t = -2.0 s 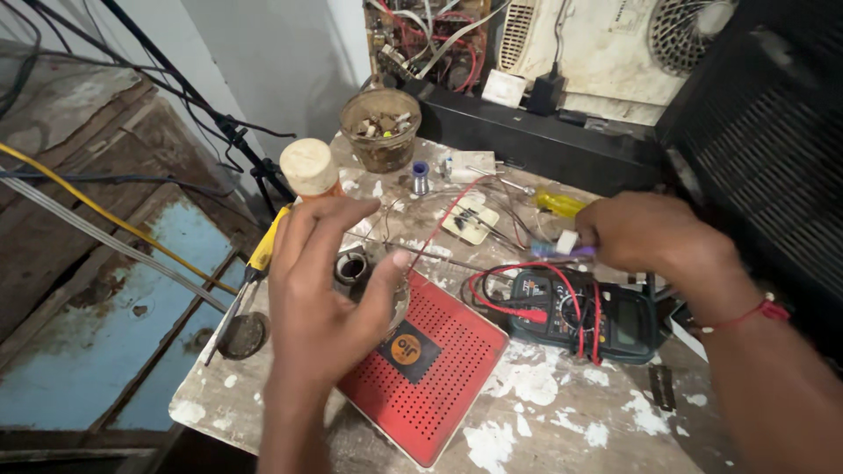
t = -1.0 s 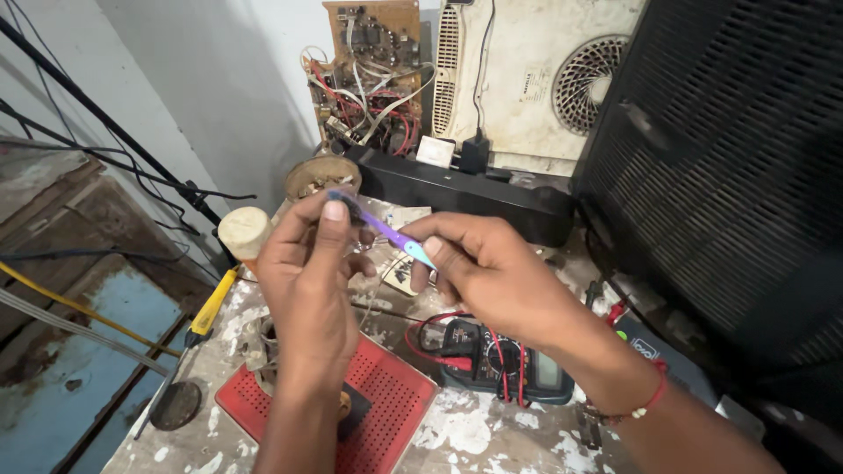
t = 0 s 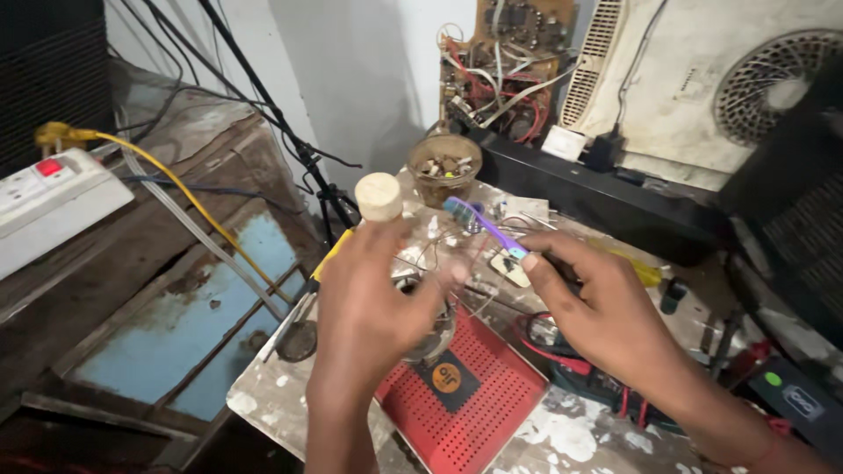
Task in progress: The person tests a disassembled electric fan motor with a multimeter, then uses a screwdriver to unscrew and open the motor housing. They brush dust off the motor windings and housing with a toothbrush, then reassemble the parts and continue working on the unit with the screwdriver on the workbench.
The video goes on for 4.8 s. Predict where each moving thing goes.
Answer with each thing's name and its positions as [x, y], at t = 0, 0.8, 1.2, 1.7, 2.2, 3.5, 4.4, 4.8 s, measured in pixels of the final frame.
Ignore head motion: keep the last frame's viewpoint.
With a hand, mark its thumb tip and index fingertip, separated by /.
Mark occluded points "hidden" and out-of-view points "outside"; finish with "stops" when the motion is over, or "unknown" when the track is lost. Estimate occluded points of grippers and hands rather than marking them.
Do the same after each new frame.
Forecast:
purple and teal toothbrush: [508, 245] [478, 266] [479, 285] [487, 292] [477, 273] [515, 277] [521, 239] [530, 228]
round motor assembly with copper windings: [428, 323] [427, 271] [423, 271] [421, 269] [424, 272] [422, 274] [428, 277] [437, 288]
left hand: [453, 270]/[412, 224] [471, 284]/[409, 205] [459, 283]/[405, 206] [461, 282]/[411, 211] [467, 284]/[419, 215] [463, 280]/[414, 224] [440, 293]/[419, 216] [437, 308]/[436, 237]
right hand: [529, 265]/[522, 249] [504, 304]/[486, 271] [507, 330]/[489, 300] [515, 336]/[500, 307] [501, 312]/[481, 282] [535, 306]/[515, 276] [543, 260]/[531, 237] [553, 239]/[548, 227]

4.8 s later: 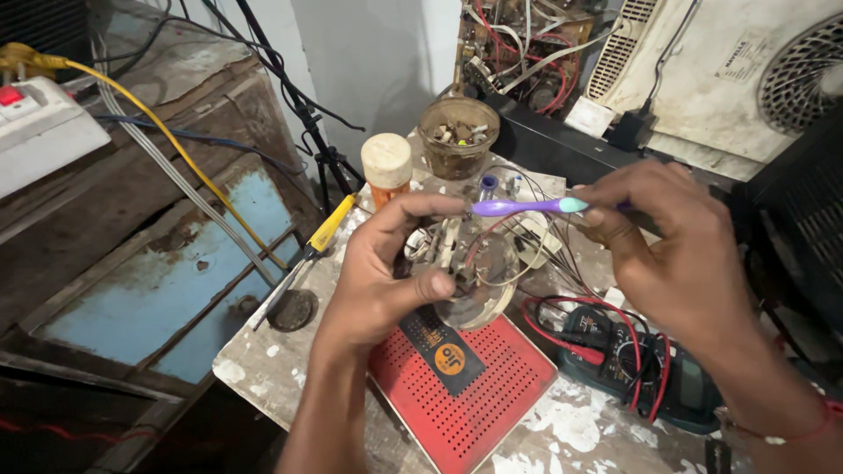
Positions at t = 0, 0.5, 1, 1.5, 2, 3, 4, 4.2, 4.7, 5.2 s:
purple and teal toothbrush: [561, 205] [543, 232] [558, 214] [530, 240] [536, 233] [533, 222] [527, 229] [535, 225] [525, 238] [520, 244]
round motor assembly with copper windings: [461, 266] [472, 289] [477, 293] [471, 291] [474, 285] [461, 280] [451, 268] [452, 270] [457, 278] [460, 281]
left hand: [458, 289]/[456, 208] [458, 310]/[473, 213] [459, 322]/[478, 217] [460, 310]/[474, 233] [467, 298]/[478, 227] [459, 263]/[462, 219] [445, 238]/[450, 199] [448, 244]/[459, 207] [451, 257]/[467, 218] [457, 260]/[473, 226]
right hand: [586, 219]/[582, 206] [572, 225]/[561, 219] [580, 214]/[571, 209] [566, 231]/[554, 226] [570, 234]/[555, 224] [565, 228]/[558, 217] [560, 234]/[548, 218] [565, 226]/[555, 218] [569, 237]/[550, 231] [569, 242]/[545, 237]

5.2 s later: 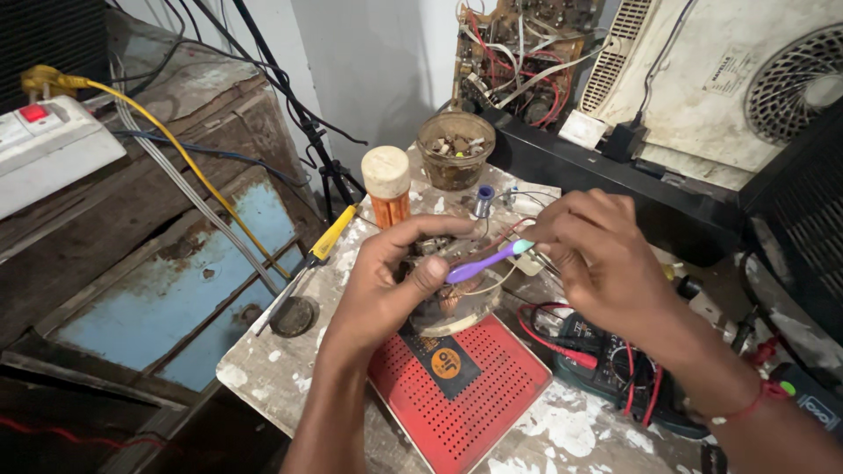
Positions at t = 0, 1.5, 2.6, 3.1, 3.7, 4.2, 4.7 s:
purple and teal toothbrush: [511, 249] [543, 219] [541, 221] [526, 239] [536, 233] [534, 241] [543, 237]
round motor assembly with copper windings: [452, 283] [453, 282] [457, 286] [460, 290] [471, 290] stops
left hand: [447, 262]/[465, 232] [461, 267]/[469, 222] [462, 273]/[468, 227] [465, 275]/[471, 224] [486, 300]/[485, 234] [486, 305]/[485, 235] [487, 311]/[487, 238]
right hand: [558, 247]/[534, 242] [573, 228]/[561, 219] [577, 228]/[561, 218] [558, 235]/[549, 228] [571, 237]/[555, 229] [567, 236]/[553, 233] [600, 236]/[558, 234]

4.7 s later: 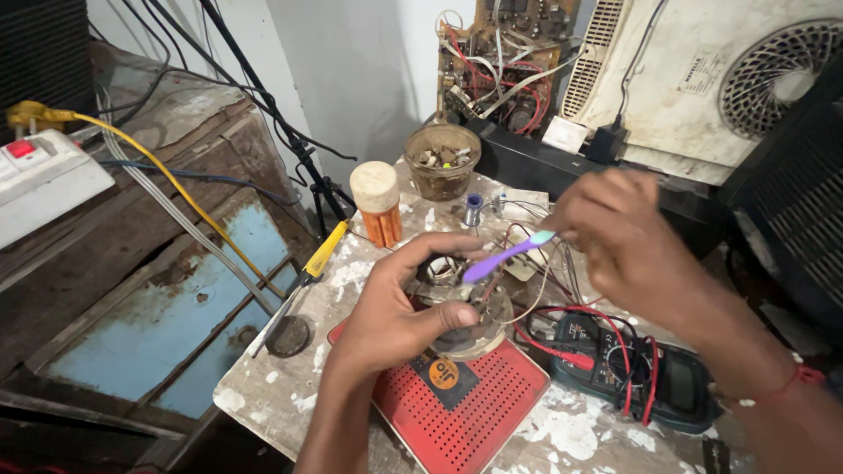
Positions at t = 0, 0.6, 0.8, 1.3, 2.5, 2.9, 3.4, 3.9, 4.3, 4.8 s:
purple and teal toothbrush: [531, 242] [532, 244] [519, 258] [528, 238] [509, 261] [507, 261] [505, 261] [507, 264] [523, 246] [517, 243]
left hand: [479, 319]/[476, 247] [479, 310]/[474, 242] [474, 312]/[471, 242] [464, 296]/[465, 242] [453, 280]/[457, 234] [454, 280]/[456, 229] [453, 283]/[457, 233] [456, 284]/[460, 236] [454, 281]/[457, 237] [447, 273]/[451, 234]
right hand: [587, 238]/[545, 239] [563, 242]/[546, 236] [551, 250]/[539, 244] [552, 239]/[546, 228] [556, 251]/[538, 249] [561, 251]/[534, 250] [563, 255]/[531, 251] [561, 258]/[530, 250] [571, 248]/[530, 240] [580, 253]/[522, 238]

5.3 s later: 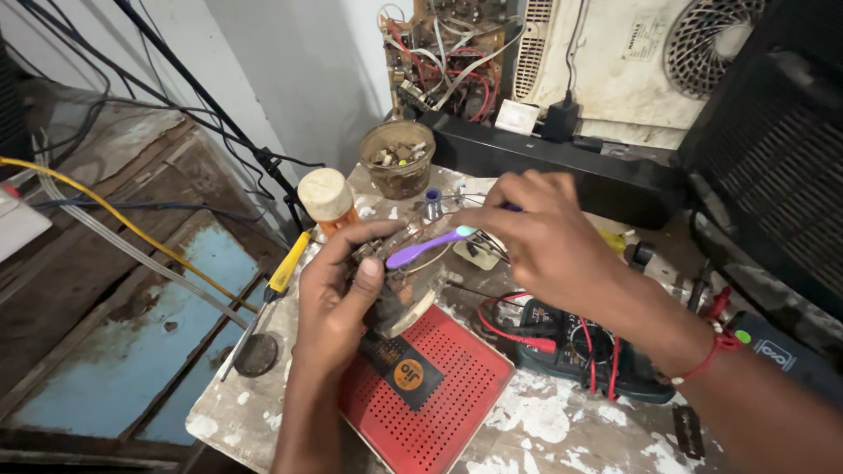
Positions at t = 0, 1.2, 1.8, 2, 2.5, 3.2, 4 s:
purple and teal toothbrush: [454, 236] [428, 241] [428, 258] [431, 251] [451, 229] [444, 244] [478, 171]
round motor assembly with copper windings: [399, 282] [372, 278] [374, 283] [375, 284] [376, 284] [422, 291] [459, 240]
left hand: [380, 258]/[392, 228] [356, 254]/[364, 224] [351, 252]/[364, 223] [350, 254]/[366, 222] [351, 255]/[369, 224] [367, 262]/[374, 213] [400, 326]/[353, 210]
right hand: [522, 237]/[463, 223] [452, 268]/[436, 254] [461, 270]/[438, 246] [469, 267]/[446, 239] [481, 241]/[466, 229] [431, 309]/[418, 241] [503, 241]/[467, 216]

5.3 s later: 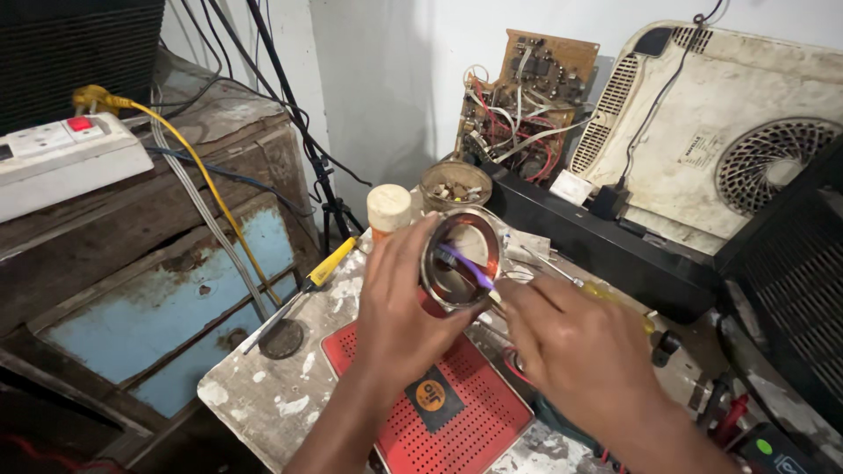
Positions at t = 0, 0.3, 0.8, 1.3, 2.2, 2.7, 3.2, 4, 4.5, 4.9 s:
purple and teal toothbrush: [489, 286] [507, 263] [491, 267] [509, 259] [516, 250] [511, 255] [488, 279] [466, 310] [493, 270] [451, 297]
round motor assembly with copper windings: [461, 259] [445, 250] [444, 250] [439, 245] [407, 231] [444, 247] [456, 267] [440, 284] [424, 258] [409, 240]
left hand: [481, 306]/[431, 215] [474, 296]/[413, 207] [471, 296]/[410, 206] [470, 290]/[399, 207] [436, 260]/[379, 204] [411, 256]/[416, 217] [420, 262]/[445, 239] [410, 270]/[436, 237] [412, 259]/[404, 208] [380, 241]/[378, 209]
right hand: [509, 311]/[502, 288] [533, 287]/[517, 272] [518, 301]/[506, 279] [523, 292]/[520, 259] [547, 277]/[540, 248] [516, 281]/[517, 252] [483, 304]/[509, 266] [463, 330]/[499, 257] [506, 288]/[510, 274] [474, 338]/[474, 304]

